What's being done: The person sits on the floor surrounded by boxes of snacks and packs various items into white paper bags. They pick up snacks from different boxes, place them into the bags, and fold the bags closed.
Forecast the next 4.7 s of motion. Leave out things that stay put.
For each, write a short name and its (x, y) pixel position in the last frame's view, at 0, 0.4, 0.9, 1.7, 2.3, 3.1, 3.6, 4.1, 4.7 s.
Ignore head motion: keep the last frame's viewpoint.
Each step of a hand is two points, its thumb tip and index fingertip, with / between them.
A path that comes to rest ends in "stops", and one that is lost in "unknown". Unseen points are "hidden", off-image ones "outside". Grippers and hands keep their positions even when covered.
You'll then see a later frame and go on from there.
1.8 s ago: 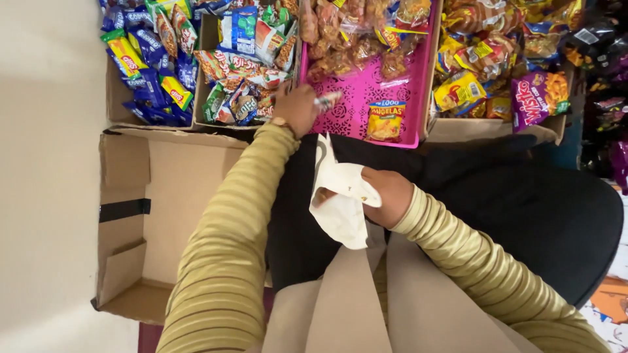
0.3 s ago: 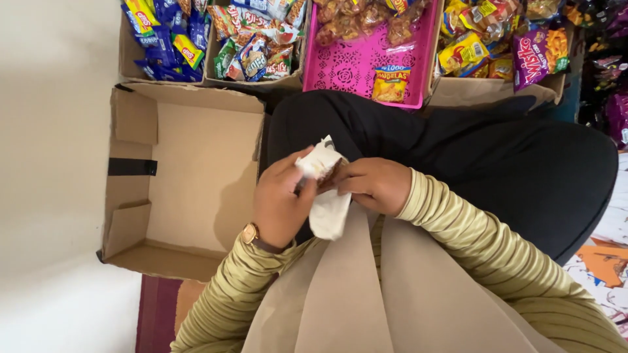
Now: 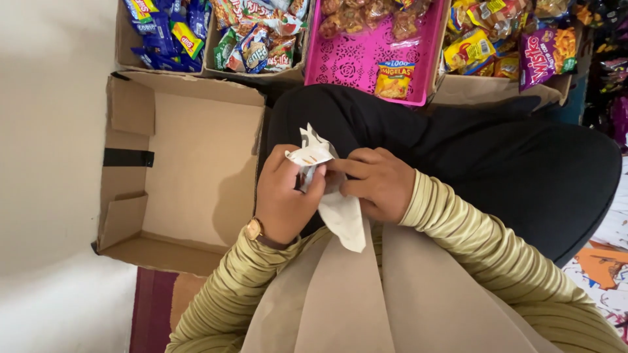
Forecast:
white penguin-print gift bag with long ears: (332, 194) (332, 190) (317, 180) (299, 136) (314, 133) (313, 162) (331, 200) (333, 202) (325, 188)
small white and orange snack packet: hidden hidden hidden (283, 124) (295, 115) (296, 147) hidden hidden hidden
green and yellow snack packet: (187, 39) (187, 39) (187, 39) (187, 39) (188, 36) (125, 55) (297, 222) (311, 206) (319, 177)
left hand: (317, 166)/(310, 160) (321, 176)/(279, 137) (313, 158)/(310, 148) (239, 109)/(248, 68) (214, 60)/(205, 40) (120, 83)/(96, 62) (274, 202)/(293, 207) (307, 180)/(311, 187) (289, 168)/(234, 116)
right hand: (349, 195)/(346, 194) (343, 203)/(334, 189) (340, 187)/(340, 181) (306, 151)/(296, 141) (314, 140)/(302, 127) (322, 171)/(307, 163) (320, 211)/(315, 202) (326, 191)/(319, 175) (323, 198)/(327, 187)

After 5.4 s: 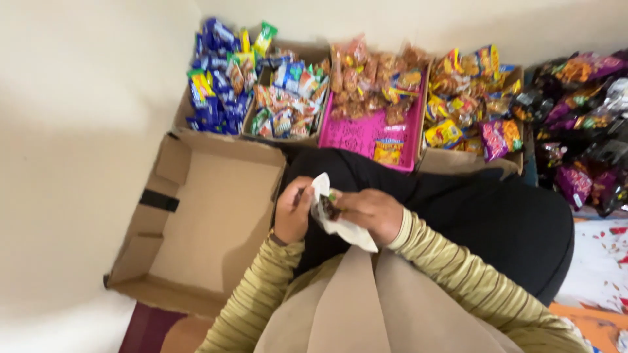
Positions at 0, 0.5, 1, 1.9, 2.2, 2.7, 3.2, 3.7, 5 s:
white penguin-print gift bag with long ears: (336, 218) (330, 212) (323, 206) (335, 190) (355, 195) (361, 198) (323, 194) (331, 168) (360, 197)
left hand: (310, 187)/(315, 184) (306, 182)/(314, 182) (303, 185)/(309, 183) (305, 184)/(310, 182) (343, 190)/(345, 185) (366, 199)/(353, 178) (293, 182)/(302, 167) (299, 155)/(306, 148) (332, 167)/(341, 153)
right hand: (340, 221)/(337, 215) (334, 220)/(337, 217) (330, 225)/(332, 222) (364, 168)/(358, 171) (388, 158)/(386, 156) (388, 165)/(382, 179) (537, 174)/(517, 176) (533, 317)/(549, 322) outside

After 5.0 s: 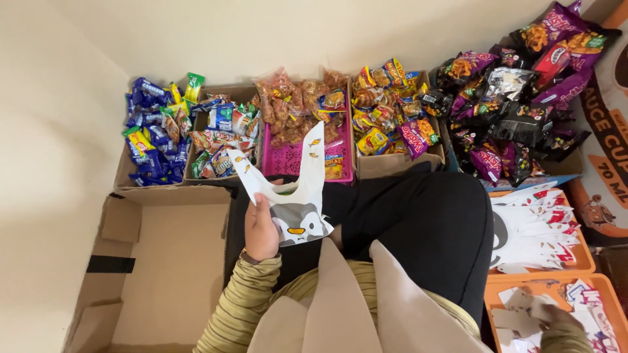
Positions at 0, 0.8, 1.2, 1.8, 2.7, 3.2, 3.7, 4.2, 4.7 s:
white penguin-print gift bag with long ears: (294, 214) (308, 213) (315, 213) (323, 216) (316, 211) (319, 213) (326, 218) (335, 222) (341, 224)
green and yellow snack packet: hidden hidden hidden (323, 205) hidden hidden (324, 209) (335, 212) (340, 213)
pink and white gift tag: hidden (463, 175) (398, 171) (397, 162) (394, 189) (383, 196) (375, 196) (379, 204) (391, 202)
left hand: (258, 192)/(270, 177) (272, 193)/(298, 187) (284, 193)/(303, 186) (298, 199)/(316, 194) (296, 205)/(304, 196) (300, 208)/(310, 198) (301, 206)/(313, 197) (309, 210)/(323, 200) (318, 210)/(330, 201)
right hand: (593, 316)/(599, 317) (479, 161)/(467, 156) (417, 157)/(403, 152) (403, 157)/(402, 153) (385, 183)/(383, 169) (390, 187)/(375, 172) (389, 177)/(389, 171) (384, 191)/(390, 181) (383, 185)/(381, 169)

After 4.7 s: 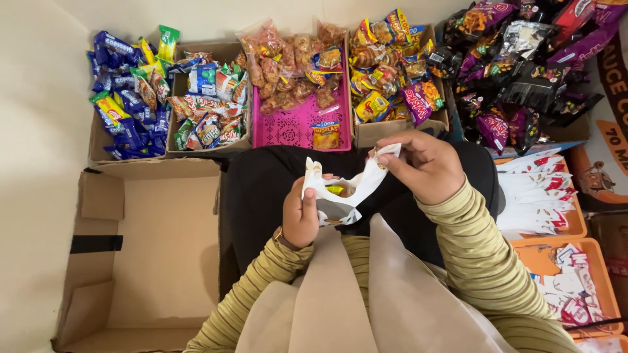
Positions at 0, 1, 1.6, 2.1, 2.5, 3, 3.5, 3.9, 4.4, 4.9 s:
white penguin-print gift bag with long ears: (336, 201) (401, 164) (414, 159) (424, 185) (419, 179) (404, 193) (386, 201) (395, 195) (392, 194) (380, 194)
green and yellow snack packet: (335, 189) hidden hidden hidden hidden (403, 182) hidden hidden hidden hidden
pink and white gift tag: (390, 177) (413, 173) (437, 167) (431, 189) (427, 205) (429, 199) (414, 209) (420, 200) (413, 198) (403, 203)
left hand: (311, 187)/(324, 176) (417, 163)/(419, 130) (421, 135)/(416, 131) (438, 160)/(447, 157) (438, 165)/(436, 163) (384, 201)/(376, 112) (375, 162)/(389, 156) (381, 171)/(391, 169) (382, 169)/(388, 158) (365, 160)/(380, 158)
right hand: (382, 159)/(380, 142) (414, 162)/(412, 156) (448, 176)/(443, 171) (438, 173)/(449, 152) (415, 186)/(420, 174) (436, 162)/(435, 161) (413, 175)/(417, 161) (431, 164)/(439, 160) (417, 166)/(424, 147) (397, 170)/(402, 153)

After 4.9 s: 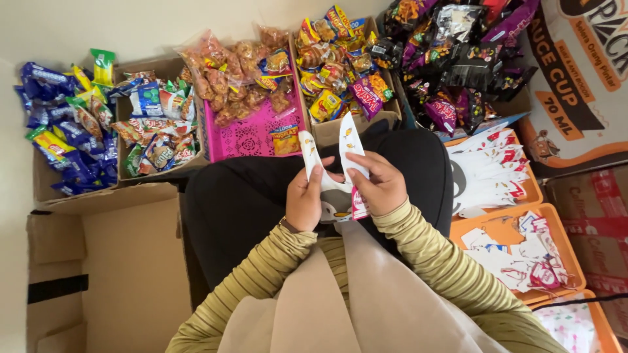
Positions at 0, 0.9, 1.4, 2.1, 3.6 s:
white penguin-print gift bag with long ears: (336, 197) (327, 182) (319, 188) (316, 207) (305, 189)
pink and white gift tag: (359, 203) (343, 202) (338, 203) (346, 217) hidden
left hand: (316, 165)/(332, 161) (319, 172)/(322, 174) (311, 174)/(311, 153) (304, 176)/(310, 148) (293, 159)/(300, 147)
right hand: (349, 172)/(351, 154) (334, 165)/(335, 173) (322, 164)/(323, 165) (326, 181)/(325, 140) (326, 178)/(313, 177)

